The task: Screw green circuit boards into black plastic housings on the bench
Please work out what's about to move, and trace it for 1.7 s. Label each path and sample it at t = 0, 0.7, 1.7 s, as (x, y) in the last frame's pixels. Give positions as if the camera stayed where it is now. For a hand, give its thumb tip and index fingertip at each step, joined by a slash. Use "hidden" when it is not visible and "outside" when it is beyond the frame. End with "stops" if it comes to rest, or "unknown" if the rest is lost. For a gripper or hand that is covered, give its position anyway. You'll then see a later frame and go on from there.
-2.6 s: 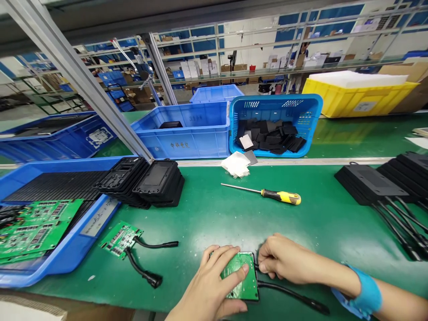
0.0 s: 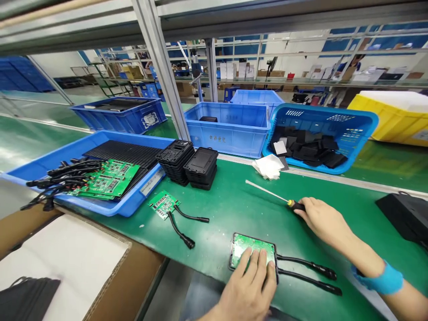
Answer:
yellow and black screwdriver: (294, 205) (291, 234) (343, 292)
left hand: (276, 292)/(272, 266) (273, 274)/(273, 270) (275, 306)/(267, 244)
right hand: (297, 206)/(300, 209) (262, 229)/(265, 233) (298, 273)/(302, 275)

